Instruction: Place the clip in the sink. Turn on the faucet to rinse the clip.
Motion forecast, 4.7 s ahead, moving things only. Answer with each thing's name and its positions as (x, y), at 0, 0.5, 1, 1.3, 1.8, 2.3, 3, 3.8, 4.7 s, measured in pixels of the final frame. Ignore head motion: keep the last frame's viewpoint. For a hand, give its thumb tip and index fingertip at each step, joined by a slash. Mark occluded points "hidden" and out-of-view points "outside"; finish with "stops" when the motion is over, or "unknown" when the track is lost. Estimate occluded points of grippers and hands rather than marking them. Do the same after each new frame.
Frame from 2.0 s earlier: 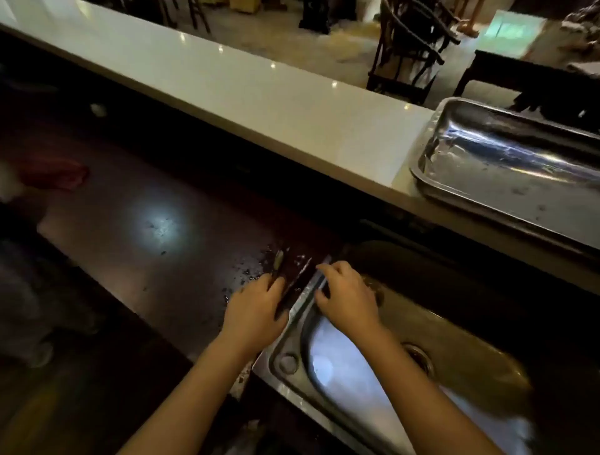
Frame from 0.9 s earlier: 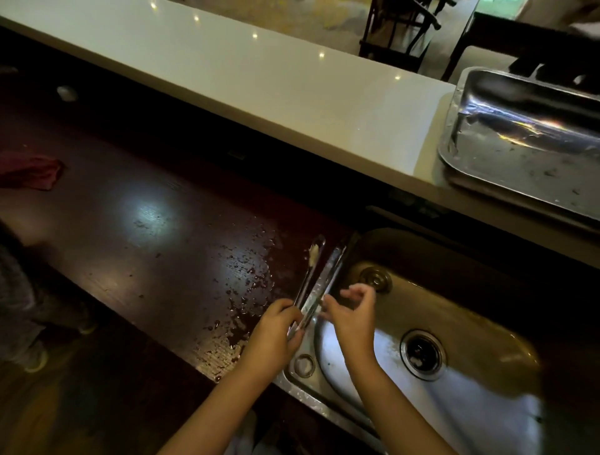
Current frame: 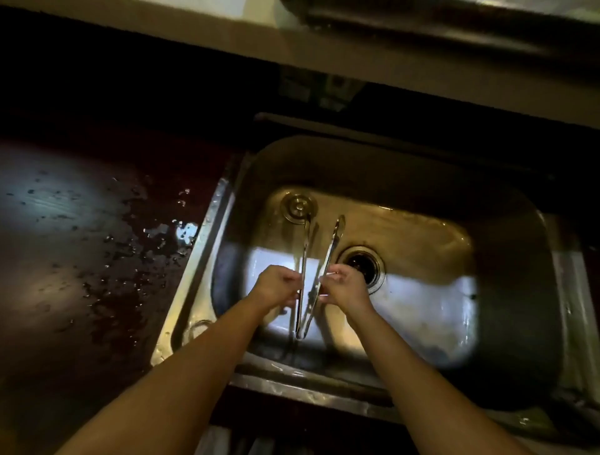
metal tongs (clip): (311, 277) (310, 287) (312, 286) (317, 287) (315, 288) (315, 288) (315, 288) (315, 288) (357, 293)
left hand: (303, 283)/(304, 287) (302, 289)/(301, 291) (308, 289)/(302, 286) (328, 300)/(321, 290) (462, 367)/(453, 335) (469, 393)/(461, 348) (466, 389)/(459, 344) (314, 298)/(311, 273) (354, 299)/(356, 295)
right hand: (321, 280)/(321, 272) (317, 290)/(316, 285) (325, 288)/(327, 282) (346, 297)/(343, 285) (491, 366)/(489, 335) (552, 425)/outside (549, 393)/outside (328, 290)/(340, 270) (365, 285)/(382, 274)

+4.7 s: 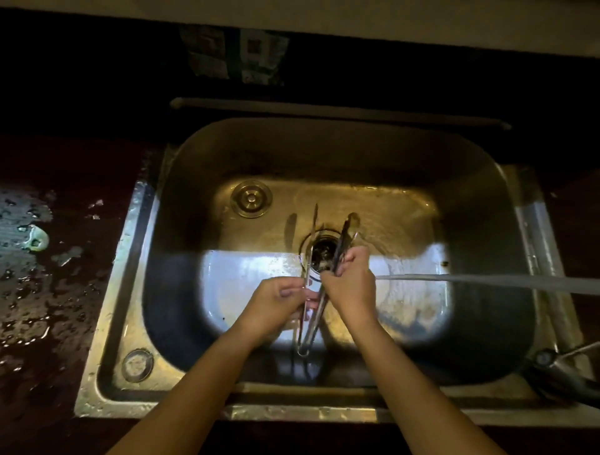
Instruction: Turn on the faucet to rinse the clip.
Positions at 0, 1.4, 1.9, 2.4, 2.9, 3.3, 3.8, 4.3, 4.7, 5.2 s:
metal tongs (clip): (317, 284) (405, 301) (404, 274) (422, 276) (415, 300) (411, 292) (400, 292) (401, 287) (398, 280) (401, 292)
left hand: (313, 292)/(316, 287) (403, 301)/(402, 305) (400, 276)/(404, 279) (408, 280)/(421, 286) (410, 315)/(415, 302) (399, 301)/(411, 315) (392, 300)/(405, 305) (388, 301)/(395, 299) (386, 287)/(398, 288) (399, 310)/(407, 304)
right hand: (325, 274)/(341, 259) (428, 274)/(424, 237) (439, 276)/(420, 251) (443, 282)/(440, 265) (424, 273)/(419, 275) (417, 331)/(401, 309) (427, 311)/(415, 281) (396, 346)/(378, 316) (409, 358)/(374, 332) (404, 275)/(399, 268)

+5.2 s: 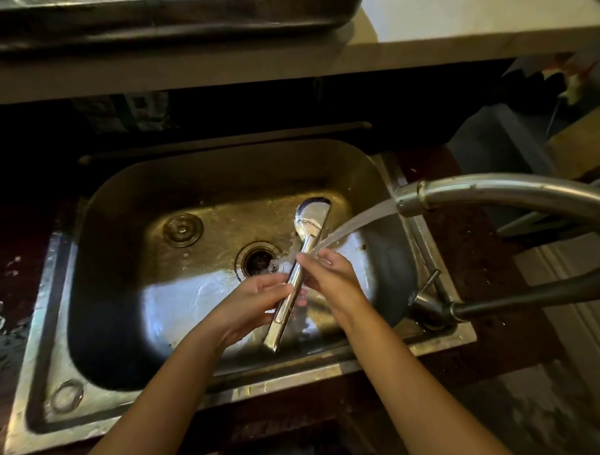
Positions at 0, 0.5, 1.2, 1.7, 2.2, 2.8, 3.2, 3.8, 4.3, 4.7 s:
metal tongs (clip): (297, 272) (294, 300) (287, 270) (290, 290) (294, 289) (311, 254) (316, 252) (305, 278) (324, 252) (321, 249)
left hand: (295, 287)/(305, 281) (287, 314)/(295, 318) (270, 303)/(275, 278) (282, 305)/(286, 308) (287, 302)/(291, 301) (286, 294)/(294, 300) (297, 288)/(303, 290) (303, 279)/(310, 286) (299, 297)/(301, 302) (301, 275)/(311, 279)
right hand: (296, 257)/(298, 254) (333, 224)/(328, 243) (309, 237)/(316, 237) (299, 251)/(323, 233) (321, 232)/(327, 230) (340, 203)/(350, 203) (350, 201)/(350, 203) (324, 241)/(328, 227) (344, 210)/(348, 201) (341, 211)/(344, 201)

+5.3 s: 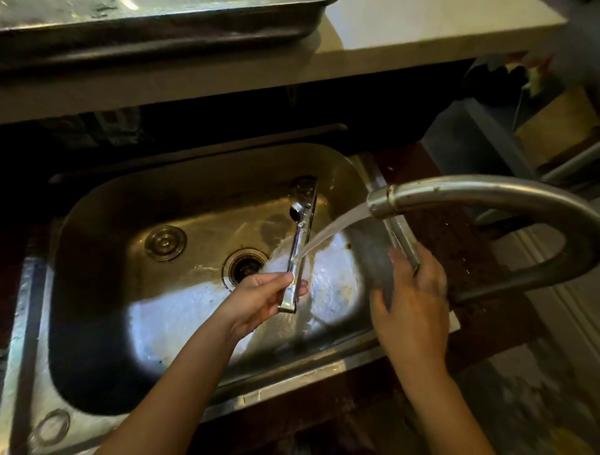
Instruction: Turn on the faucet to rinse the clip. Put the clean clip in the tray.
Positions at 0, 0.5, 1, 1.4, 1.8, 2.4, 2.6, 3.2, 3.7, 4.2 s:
metal tongs (clip): (298, 246) (298, 256) (284, 263) (257, 278) (215, 311) (198, 310) (183, 296) outside outside outside
left hand: (291, 277)/(305, 282) (291, 288)/(305, 292) (281, 296)/(295, 300) (239, 290)/(246, 298) (205, 299)/(209, 309) (189, 305)/(195, 305) (175, 315)/(175, 278) outside outside outside
right hand: (376, 288)/(392, 249) (375, 295)/(388, 254) (313, 291)/(330, 256) (255, 264)/(263, 246) (217, 301)/(213, 310) (194, 295)/(194, 299) (180, 307)/(179, 270) outside outside outside

